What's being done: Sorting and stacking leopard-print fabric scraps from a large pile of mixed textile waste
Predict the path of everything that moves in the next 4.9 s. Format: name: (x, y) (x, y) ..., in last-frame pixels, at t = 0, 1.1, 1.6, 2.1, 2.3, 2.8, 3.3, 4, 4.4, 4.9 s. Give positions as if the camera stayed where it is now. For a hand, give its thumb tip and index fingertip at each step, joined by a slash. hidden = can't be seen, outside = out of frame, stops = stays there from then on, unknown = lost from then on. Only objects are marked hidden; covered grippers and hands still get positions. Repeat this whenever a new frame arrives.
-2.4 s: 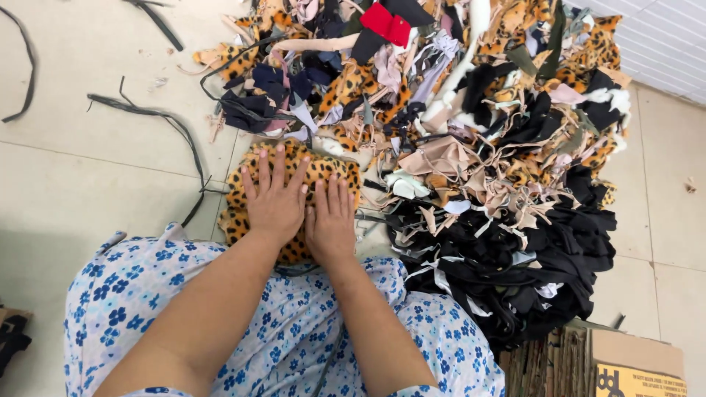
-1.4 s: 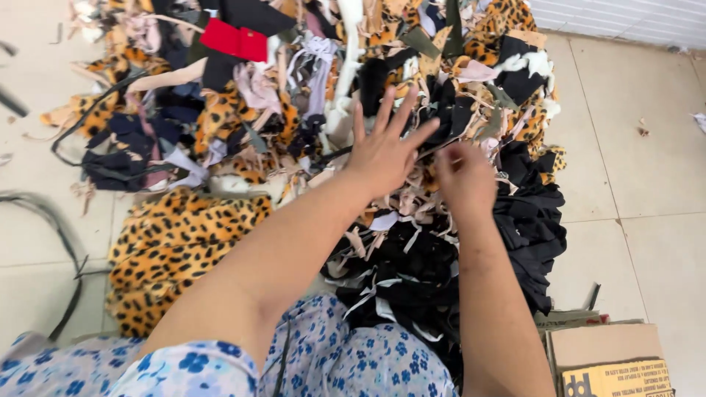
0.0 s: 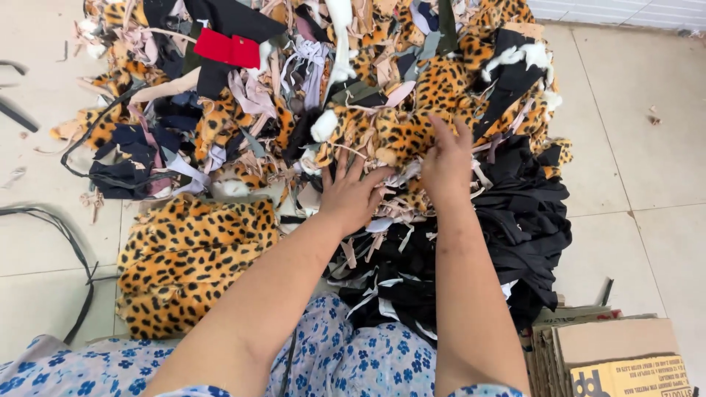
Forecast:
large leopard-print fabric scrap: (406, 138) (487, 224) (426, 214) (503, 246) (509, 220) (234, 249) (126, 264) (120, 251) (138, 223) (210, 250)
left hand: (381, 190)/(390, 173) (366, 193)/(434, 218) (436, 251)/(439, 240) (368, 270)/(390, 240) (329, 265)/(352, 245) (76, 293)/(152, 269) (47, 360)/(81, 313) outside outside (132, 290)/(127, 292)
right hand: (439, 151)/(433, 116) (530, 222)/(535, 211) (469, 254)/(447, 243) (547, 250)/(534, 238) (557, 247)/(557, 208) (209, 281)/(198, 203) (69, 333)/outside (46, 285)/(33, 280) (112, 249)/(127, 232) (238, 253)/(260, 237)

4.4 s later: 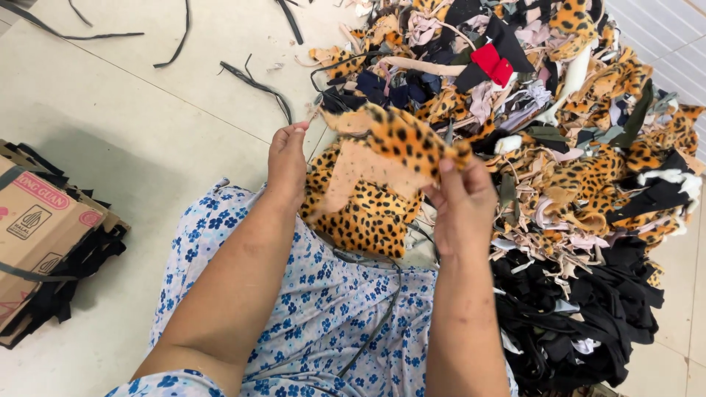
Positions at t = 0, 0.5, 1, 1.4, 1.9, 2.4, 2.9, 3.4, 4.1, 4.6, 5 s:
large leopard-print fabric scrap: (384, 149) (366, 193) (369, 191) (365, 184) (368, 183) (372, 191) (358, 185) stops
yellow printed cardboard square: outside outside outside outside outside outside outside outside outside outside (565, 329)
left hand: (299, 133)/(308, 127) (343, 190)/(327, 190) (341, 177)/(338, 175) (357, 155)/(360, 168) (376, 154)/(374, 162) (355, 167)/(368, 141) (363, 202)/(366, 176) (550, 389)/(578, 373) outside outside (505, 286)/(521, 252)
right hand: (445, 160)/(447, 154) (409, 206)/(420, 203) (422, 219)/(425, 204) (385, 170)/(392, 168) (393, 192)/(388, 174) (406, 201)/(407, 177) (371, 217)/(384, 190) outside outside outside (592, 381)/(607, 367)

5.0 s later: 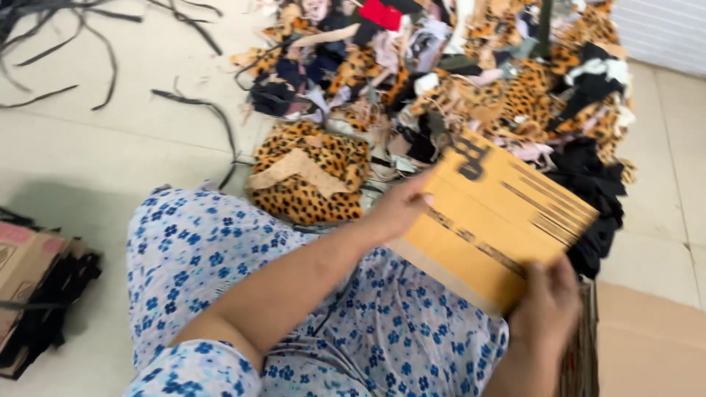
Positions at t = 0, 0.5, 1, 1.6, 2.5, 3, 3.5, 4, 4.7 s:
yellow printed cardboard square: (494, 221) (317, 165) (312, 161) (306, 164) stops
small leopard-print fabric scrap: hidden hidden hidden hidden (443, 75) (390, 148) (344, 151) (337, 131) (344, 145)
left hand: (432, 200)/(441, 165) (274, 155)/(263, 137) (322, 180)/(322, 152) (326, 167)/(325, 148) (410, 100)/(409, 105) (388, 152)/(393, 151) (326, 146)/(330, 138) (341, 124)/(354, 102) (321, 139)/(320, 117)
right hand: (535, 262)/(546, 245) (353, 169)/(365, 149) (330, 179)/(332, 162) (334, 173)/(335, 163) (450, 71)/(440, 80) (388, 162)/(399, 160) (342, 160)/(350, 160) (350, 150)/(356, 138) (360, 145)/(364, 135)

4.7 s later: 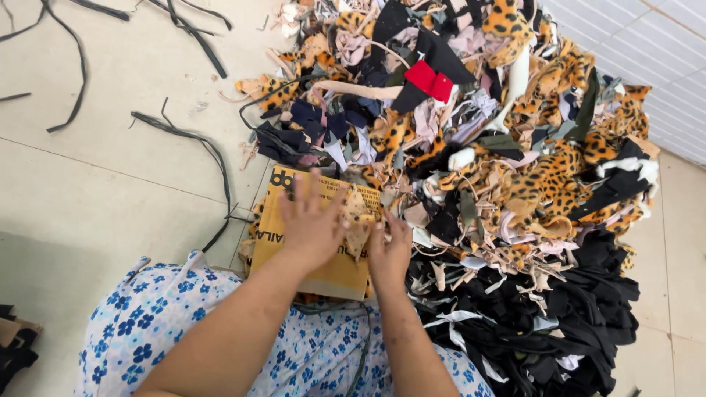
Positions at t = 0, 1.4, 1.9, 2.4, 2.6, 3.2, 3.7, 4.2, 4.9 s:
narrow leopard-print fabric scrap: hidden (365, 222) (347, 233) (331, 221) (325, 219) (325, 212) (321, 222) stops
left hand: (342, 224)/(342, 193) (353, 232)/(358, 241) (348, 258)/(342, 259) (324, 220)/(330, 215) (315, 213)/(317, 202) (340, 236)/(337, 204) (495, 234)/(519, 205) (541, 187)/(551, 168) (536, 170)/(536, 148)
right hand: (381, 225)/(386, 211) (424, 230)/(433, 197) (358, 241)/(364, 220) (341, 219)/(348, 203) (350, 224)/(360, 206) (344, 239)/(345, 224) (536, 199)/(558, 188) (559, 195)/(564, 188) (557, 193)/(574, 184)

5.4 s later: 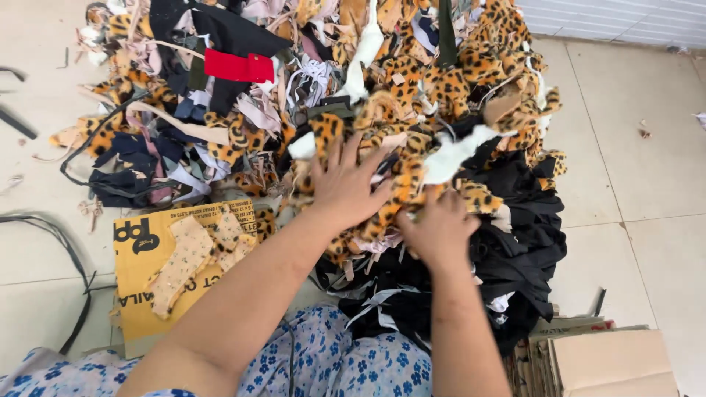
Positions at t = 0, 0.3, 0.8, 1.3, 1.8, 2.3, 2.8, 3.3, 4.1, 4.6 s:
wide leopard-print fabric scrap: (399, 190) (399, 190) (413, 219) (468, 261) (303, 277) (214, 271) (203, 283) (204, 288) (215, 290) (185, 302)
left hand: (390, 182)/(384, 151) (363, 204)/(364, 175) (365, 223)/(386, 205) (369, 283)/(397, 277) (216, 296)/(216, 286) (134, 272)/(129, 261) (86, 332)/(76, 310) (78, 314)/(102, 299) (163, 304)/(160, 293) (419, 235)/(431, 215)
right hand: (399, 216)/(426, 190) (406, 214)/(443, 191) (422, 235)/(425, 225) (467, 293)/(485, 255) (294, 305)/(313, 281) (237, 296)/(261, 276) (255, 280)/(271, 267) (260, 282)/(272, 274) (280, 276)/(293, 268) (444, 222)/(445, 221)

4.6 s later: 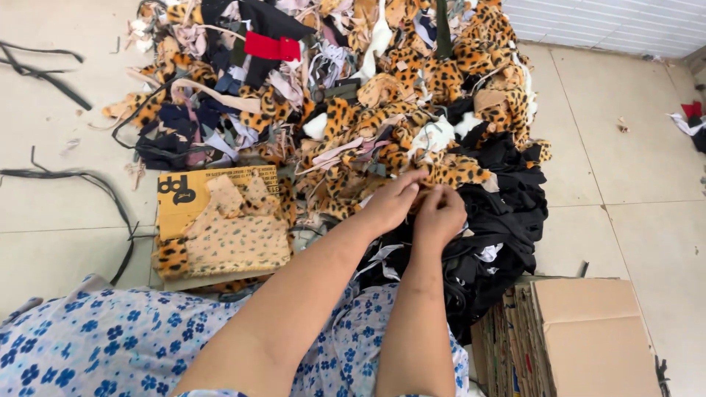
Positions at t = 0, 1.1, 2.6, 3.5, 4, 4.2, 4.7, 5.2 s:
tan-backed leopard-print fabric scrap: (426, 190) (187, 238) (165, 200) (160, 210) stops
short leopard-print fabric scrap: hidden hidden hidden (408, 173) (281, 226) (267, 226) (257, 207) (253, 211)
left hand: (417, 186)/(427, 173) (237, 208)/(252, 205) (222, 223)/(218, 193) (360, 216)/(365, 188) (262, 223)/(278, 225) (265, 227)/(271, 225) (248, 180)/(241, 180) (255, 217)/(254, 194)
right hand: (438, 186)/(439, 186) (255, 221)/(260, 209) (229, 224)/(227, 195) (407, 176)/(414, 179) (299, 221)/(314, 214) (285, 233)/(291, 233) (270, 230)/(277, 228) (281, 236)/(276, 227)

